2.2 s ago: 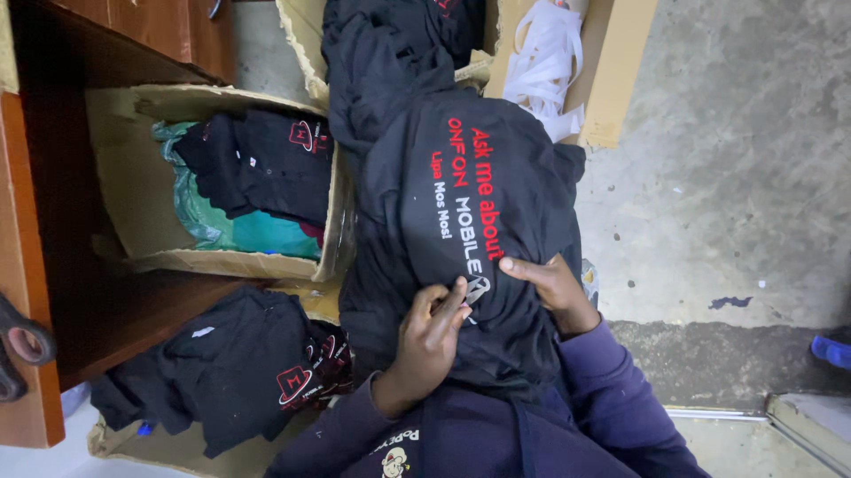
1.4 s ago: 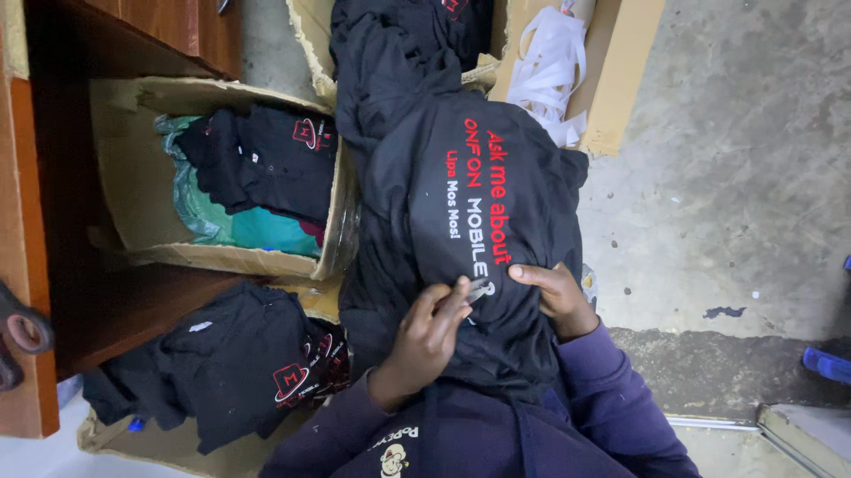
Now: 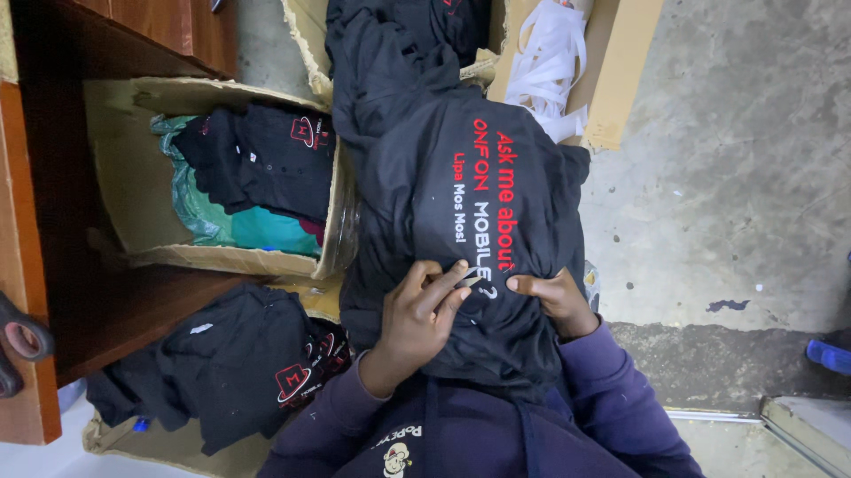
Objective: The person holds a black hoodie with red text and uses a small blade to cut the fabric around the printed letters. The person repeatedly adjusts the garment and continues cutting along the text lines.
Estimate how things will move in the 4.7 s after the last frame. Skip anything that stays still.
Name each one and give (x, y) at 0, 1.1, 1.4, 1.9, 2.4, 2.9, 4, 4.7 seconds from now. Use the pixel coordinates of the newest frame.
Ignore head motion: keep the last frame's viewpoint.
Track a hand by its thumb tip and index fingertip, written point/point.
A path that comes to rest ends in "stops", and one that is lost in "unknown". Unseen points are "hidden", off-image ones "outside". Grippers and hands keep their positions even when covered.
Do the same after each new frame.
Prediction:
small metal thread snips: (467, 279) (462, 271) (471, 265) (468, 264) (467, 263) (467, 263) (463, 249) (461, 248)
left hand: (468, 297)/(467, 274) (463, 287)/(462, 271) (474, 280)/(470, 260) (471, 279)/(471, 258) (468, 278)/(469, 258) (467, 278)/(471, 259) (466, 265)/(465, 243) (465, 263)/(466, 246)

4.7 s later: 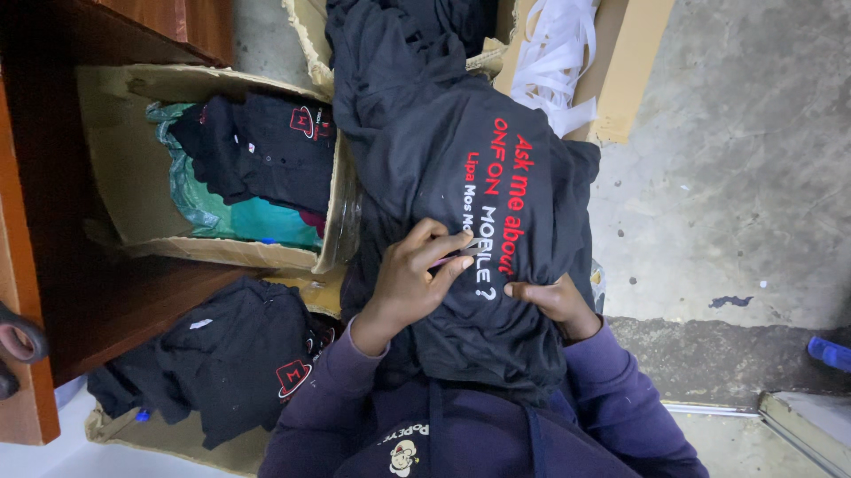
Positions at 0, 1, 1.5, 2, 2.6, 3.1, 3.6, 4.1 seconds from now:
left hand: (471, 266)/(472, 248) (471, 265)/(472, 248) (468, 259)/(469, 245) (470, 257)/(472, 234) (470, 258)/(474, 237) (469, 258)/(475, 236) (468, 251)/(472, 234) (481, 267)/(479, 231)

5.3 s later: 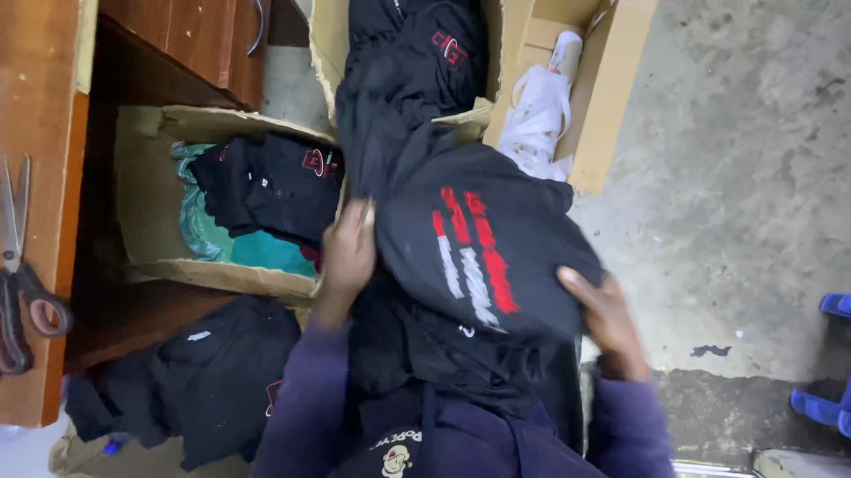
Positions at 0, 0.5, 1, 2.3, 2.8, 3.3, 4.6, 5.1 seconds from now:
small metal thread snips: (364, 216) (381, 186) (401, 177) (532, 349) (233, 240) (476, 417) (533, 362) (415, 298)
black garment with red and white text: (476, 252) (478, 306) (492, 337) stops
black garment with red and white text: (390, 130) (423, 203) (406, 82) (455, 240) (488, 150) (460, 220) (473, 229) (485, 228)
left hand: (372, 232)/(379, 220) (397, 187)/(401, 178) (455, 193)/(452, 178) (527, 364)/(548, 363) (252, 245)/(271, 236) (460, 413)/(470, 427) (524, 362)/(523, 355) (428, 318)/(434, 293)
right hand: (562, 273)/(554, 268) (497, 291)/(495, 248) (514, 233)/(475, 227) (480, 211)/(483, 194) (534, 250)/(534, 230) (490, 263)/(514, 243) (537, 274)/(513, 253) (594, 274)/(571, 257)

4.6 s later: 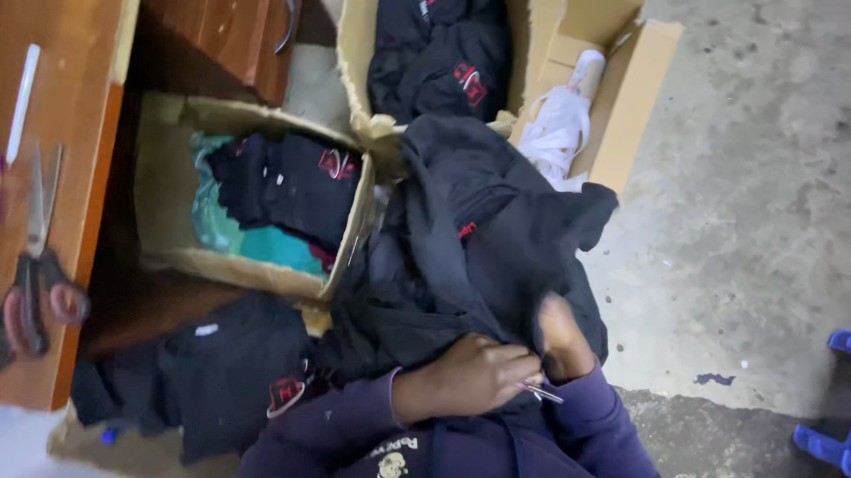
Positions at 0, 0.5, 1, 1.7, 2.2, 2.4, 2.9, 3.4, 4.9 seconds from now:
small metal thread snips: (541, 392) (424, 318) (467, 423) (464, 318) (461, 337) (467, 337) (460, 332) (456, 330) (464, 312)
black garment with red and white text: (485, 252) (497, 252) (500, 260) (494, 269) (497, 268) stops
left hand: (531, 391)/(531, 384) (436, 340)/(443, 315) (469, 409)/(494, 413) (463, 342)/(466, 301) (454, 363)/(454, 332) (460, 364)/(461, 332) (453, 356)/(454, 326) (451, 348)/(457, 324) (452, 324)/(464, 305)
right hand: (546, 301)/(522, 278) (603, 305)/(581, 285) (509, 314)/(519, 284) (490, 328)/(484, 309) (509, 312)/(501, 291) (509, 311)/(498, 293) (511, 314)/(499, 296) (510, 316)/(500, 292) (508, 335)/(514, 310)

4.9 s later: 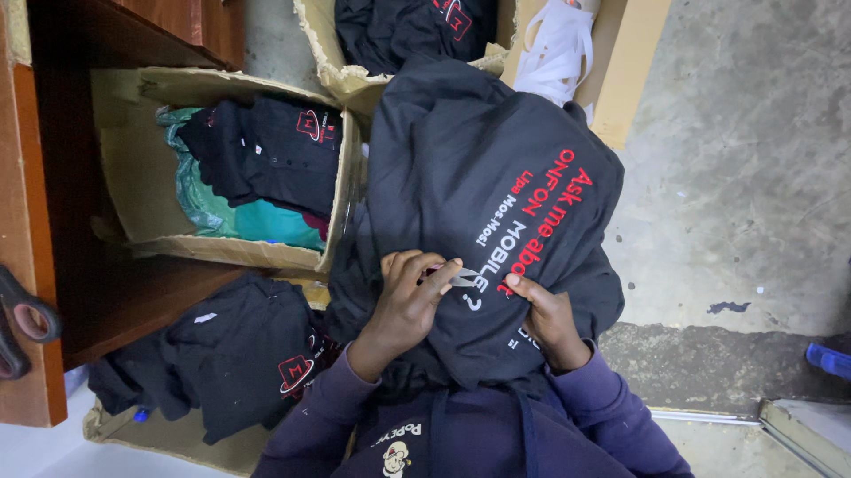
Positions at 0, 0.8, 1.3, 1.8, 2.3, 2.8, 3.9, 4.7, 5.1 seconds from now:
small metal thread snips: (463, 278) (464, 279) (464, 280) (463, 278) (464, 278) (465, 274) (481, 269) (486, 266) (480, 269)
left hand: (450, 292)/(462, 271) (449, 292)/(462, 272) (451, 292)/(464, 273) (449, 291)/(462, 272) (452, 289)/(462, 272) (452, 284)/(463, 269) (474, 286)/(481, 263) stops
right hand: (514, 294)/(519, 266) (524, 295)/(530, 268) (514, 294)/(520, 264) (513, 290)/(519, 260) (520, 295)/(523, 269) (518, 297)/(518, 270) (513, 275)/(525, 249) stops

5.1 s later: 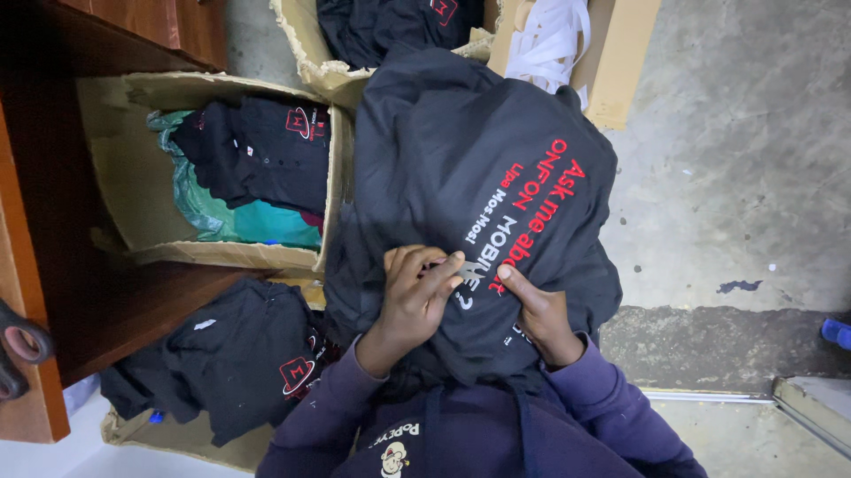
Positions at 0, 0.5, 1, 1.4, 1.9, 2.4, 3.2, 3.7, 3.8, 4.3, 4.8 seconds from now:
small metal thread snips: (467, 270) (472, 269) (471, 267) (471, 264) (474, 266) (472, 266) (477, 248) stops
left hand: (461, 285)/(465, 263) (465, 285)/(472, 262) (465, 282)/(470, 262) (463, 277)/(467, 260) (467, 281)/(471, 264) (464, 278)/(469, 263) (471, 266)/(476, 244) (469, 263)/(476, 246) (468, 264)/(476, 247) (472, 260)/(479, 247) (475, 258)/(482, 238)

